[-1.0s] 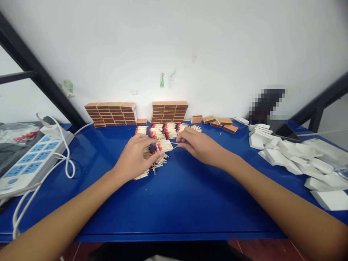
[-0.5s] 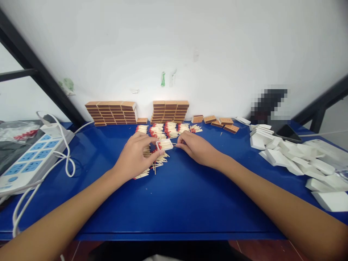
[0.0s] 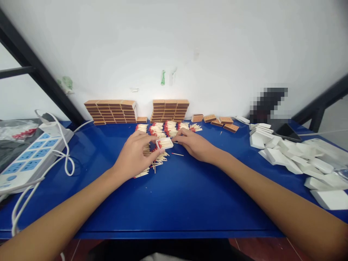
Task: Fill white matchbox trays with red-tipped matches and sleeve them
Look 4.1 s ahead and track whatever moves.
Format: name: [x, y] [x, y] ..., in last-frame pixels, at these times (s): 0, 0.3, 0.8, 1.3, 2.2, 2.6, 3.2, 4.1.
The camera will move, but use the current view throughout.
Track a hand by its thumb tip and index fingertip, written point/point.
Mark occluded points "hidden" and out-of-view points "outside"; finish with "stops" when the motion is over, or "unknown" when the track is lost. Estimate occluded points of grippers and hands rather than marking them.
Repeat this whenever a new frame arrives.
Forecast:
white matchbox tray full of matches: [165, 144] [165, 143] [164, 142] [164, 142] [165, 144] [168, 151] [169, 148] [167, 147]
red-tipped match: [178, 154] [178, 154] [178, 154] [178, 154] [177, 142] [169, 149] hidden hidden
left hand: [164, 150]/[160, 140] [164, 151]/[160, 140] [164, 149]/[160, 140] [163, 149]/[160, 140] [165, 152]/[161, 141] [168, 158]/[167, 147] [168, 155]/[166, 144] [166, 154]/[164, 143]
right hand: [179, 141]/[171, 144] [184, 138]/[176, 142] [185, 139]/[180, 140] [180, 143]/[184, 147] [180, 141]/[184, 144] [172, 150]/[171, 152] [171, 145]/[173, 144] [221, 118]/[230, 124]

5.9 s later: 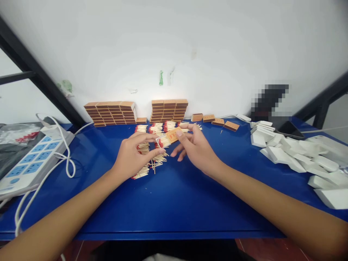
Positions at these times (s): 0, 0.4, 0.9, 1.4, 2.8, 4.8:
orange-brown matchbox sleeve: [171, 136] [163, 143] [150, 126] hidden hidden [139, 117]
left hand: [164, 150]/[159, 140] [165, 153]/[159, 137] [145, 135]/[141, 124] [142, 133]/[139, 125] [143, 135]/[143, 127] [152, 141]/[153, 135]
right hand: [175, 130]/[178, 127] [168, 144]/[160, 133] [157, 130]/[160, 122] unknown

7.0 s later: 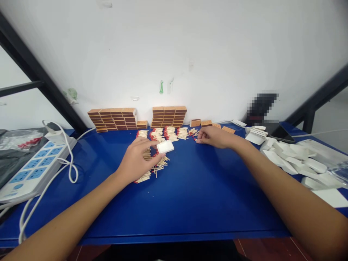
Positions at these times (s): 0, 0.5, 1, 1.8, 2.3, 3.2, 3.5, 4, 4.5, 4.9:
white matchbox tray: [165, 146] [165, 147] [166, 149] [169, 153] stops
red-tipped match: [196, 141] [194, 143] [184, 143] [194, 147] [193, 145] [168, 152] hidden hidden hidden hidden
red-tipped match: hidden hidden hidden hidden hidden hidden hidden hidden [191, 135] [183, 149]
left hand: [164, 154]/[162, 145] [164, 154]/[162, 145] [165, 156]/[163, 146] [168, 161]/[166, 149] [167, 159]/[165, 148] [168, 161]/[167, 149] [169, 162]/[168, 152] [167, 159]/[166, 148] stops
right hand: [194, 142]/[200, 141] [194, 140]/[200, 143] [184, 144]/[190, 146] [185, 137]/[188, 141] [194, 146]/[203, 147] [174, 150]/[176, 152] [171, 154]/[174, 157] [197, 136]/[198, 137] [195, 136]/[197, 138] [184, 147]/[185, 146]

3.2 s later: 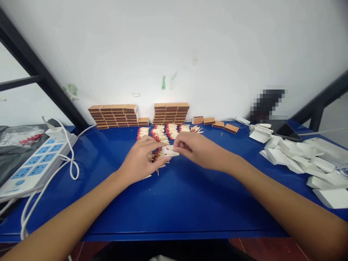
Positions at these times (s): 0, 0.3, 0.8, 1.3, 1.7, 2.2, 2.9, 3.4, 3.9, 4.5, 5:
red-tipped match: hidden hidden hidden [194, 133] [185, 147] [175, 147] [174, 149] [169, 150] hidden hidden hidden
right hand: [176, 148]/[178, 150] [173, 152]/[176, 155] [199, 133]/[200, 134] [197, 134]/[199, 136] [186, 145]/[187, 144] [175, 149]/[175, 144] [173, 150]/[172, 148] [170, 148]/[172, 149] [186, 150]/[190, 151] [199, 137]/[202, 137] [189, 134]/[192, 137]

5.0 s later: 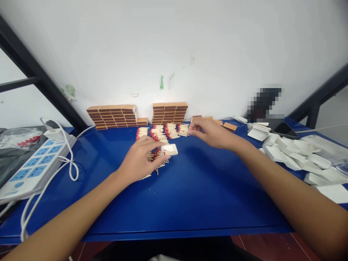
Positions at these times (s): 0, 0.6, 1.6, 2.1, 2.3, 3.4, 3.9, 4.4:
right hand: [187, 133]/[191, 136] [172, 153]/[174, 155] [194, 132]/[191, 133] [199, 131]/[199, 132] [199, 132]/[201, 133] [200, 134]/[200, 136] [200, 131]/[200, 133] [199, 132]/[199, 135]

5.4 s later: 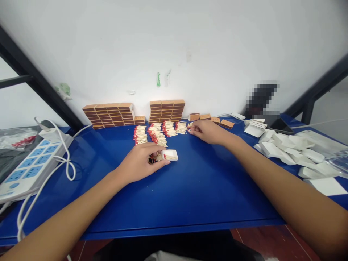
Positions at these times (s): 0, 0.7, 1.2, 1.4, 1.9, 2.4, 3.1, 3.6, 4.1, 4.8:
white matchbox tray: [170, 155] [166, 148] stops
small bunch of red-tipped matches: [189, 128] [178, 130] [167, 148] [168, 148] hidden hidden hidden hidden hidden hidden
left hand: [169, 161]/[168, 151] [166, 155]/[164, 144] stops
right hand: [191, 131]/[196, 134] [179, 131]/[182, 133] [170, 147]/[172, 149] [171, 144]/[172, 146] [171, 141]/[173, 145] [181, 131]/[184, 134] [196, 133]/[198, 134] [175, 140]/[177, 142] [177, 136]/[181, 139] [193, 131]/[194, 130]

